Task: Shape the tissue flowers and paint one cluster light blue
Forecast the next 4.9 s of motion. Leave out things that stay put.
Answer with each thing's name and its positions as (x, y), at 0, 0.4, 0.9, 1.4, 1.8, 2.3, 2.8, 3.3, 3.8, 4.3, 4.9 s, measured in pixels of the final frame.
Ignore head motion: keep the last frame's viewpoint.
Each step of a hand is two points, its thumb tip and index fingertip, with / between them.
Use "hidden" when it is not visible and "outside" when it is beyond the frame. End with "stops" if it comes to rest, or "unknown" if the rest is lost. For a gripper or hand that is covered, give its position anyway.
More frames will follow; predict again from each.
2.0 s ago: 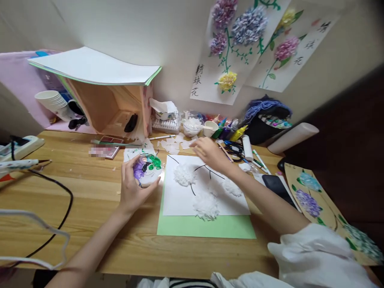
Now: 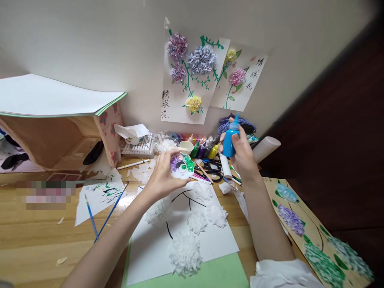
small paint palette with purple and green paint: (182, 166) (186, 170) (196, 180) (197, 187) (137, 215) (114, 228) (108, 232) stops
light blue paint bottle: (230, 139) (220, 156) (222, 156) (211, 166) (182, 172) (137, 185) (108, 200) (108, 199) (105, 202) (101, 202) (107, 202)
left hand: (189, 177)/(182, 154) (193, 183)/(186, 159) (202, 198)/(198, 168) (202, 205)/(199, 175) (144, 227)/(142, 197) (126, 240)/(120, 207) (112, 210)/(114, 188) (111, 207)/(116, 198) (110, 209)/(112, 197) (108, 210)/(106, 191) (113, 211)/(114, 195)
right hand: (234, 134)/(229, 129) (215, 164)/(215, 150) (220, 150)/(226, 157) (200, 163)/(217, 166) (185, 159)/(190, 168) (131, 177)/(143, 180) (95, 211)/(111, 200) (103, 206)/(115, 199) (100, 208)/(113, 202) (103, 210)/(102, 203) (114, 206)/(104, 203)

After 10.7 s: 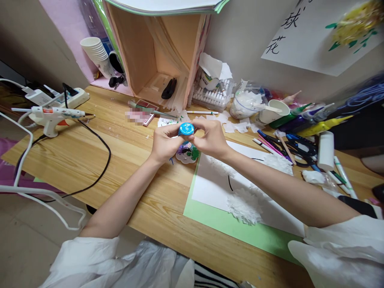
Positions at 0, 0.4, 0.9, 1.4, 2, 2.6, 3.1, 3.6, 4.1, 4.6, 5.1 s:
left hand: (193, 138)/(194, 125) (194, 138)/(194, 125) (195, 138)/(195, 127) (195, 138)/(193, 122) (197, 137)/(193, 116) (189, 141)/(192, 133) (188, 142)/(192, 133) (194, 143)/(195, 121) (194, 139)/(193, 130) stops

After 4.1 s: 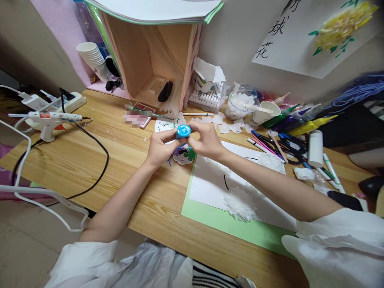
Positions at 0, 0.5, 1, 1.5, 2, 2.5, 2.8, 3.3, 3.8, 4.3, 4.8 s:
left hand: (189, 141)/(189, 132) (187, 140)/(189, 131) (188, 139)/(189, 131) (187, 141)/(189, 132) (186, 140)/(187, 129) (187, 140)/(189, 129) (187, 138)/(188, 127) (192, 144)/(187, 129) (187, 144)/(186, 139) (185, 144)/(186, 124) (188, 140)/(190, 121)
right hand: (190, 138)/(186, 137) (189, 139)/(185, 138) (188, 139)/(184, 138) (188, 140)/(185, 139) (187, 139)/(183, 137) (188, 139)/(183, 135) (187, 137)/(181, 133) (185, 132)/(185, 128) (186, 143)/(179, 132) (185, 141)/(182, 136) (186, 140)/(180, 138)

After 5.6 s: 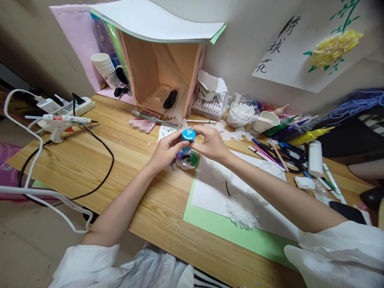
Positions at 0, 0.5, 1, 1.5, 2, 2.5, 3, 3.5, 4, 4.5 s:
light blue paint bottle: (188, 138) (190, 139) (189, 139) (191, 137) (191, 139) (189, 140) (196, 135) (239, 130) (295, 133) (287, 115)
left hand: (191, 143)/(193, 128) (191, 148)/(196, 141) (188, 146)/(192, 144) (188, 146)/(191, 140) (191, 148)/(194, 143) (188, 146)/(195, 144) (169, 126)/(178, 131) (230, 145)/(231, 132) (357, 141)/(326, 132) (333, 116)/(312, 117)
right hand: (186, 142)/(184, 139) (187, 146)/(182, 135) (186, 146)/(185, 137) (186, 144)/(184, 129) (190, 147)/(184, 135) (188, 150)/(187, 140) (196, 135)/(196, 132) (260, 125)/(255, 122) (326, 138)/(324, 131) outside

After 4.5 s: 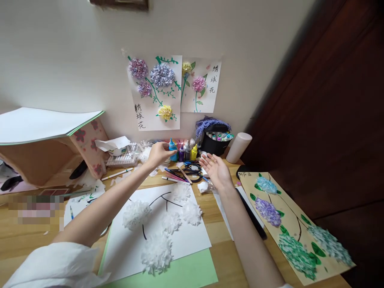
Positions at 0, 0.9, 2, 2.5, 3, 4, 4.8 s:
light blue paint bottle: (173, 150) (180, 141) hidden hidden (178, 148) stops
white paint bottle: hidden (193, 142) hidden (188, 142) (188, 142) (188, 143) (196, 128)
left hand: (177, 150)/(172, 152) (183, 143)/(180, 139) (180, 138)/(180, 136) (173, 138)/(175, 136) unknown
right hand: (212, 156)/(210, 155) (198, 140)/(197, 138) unknown

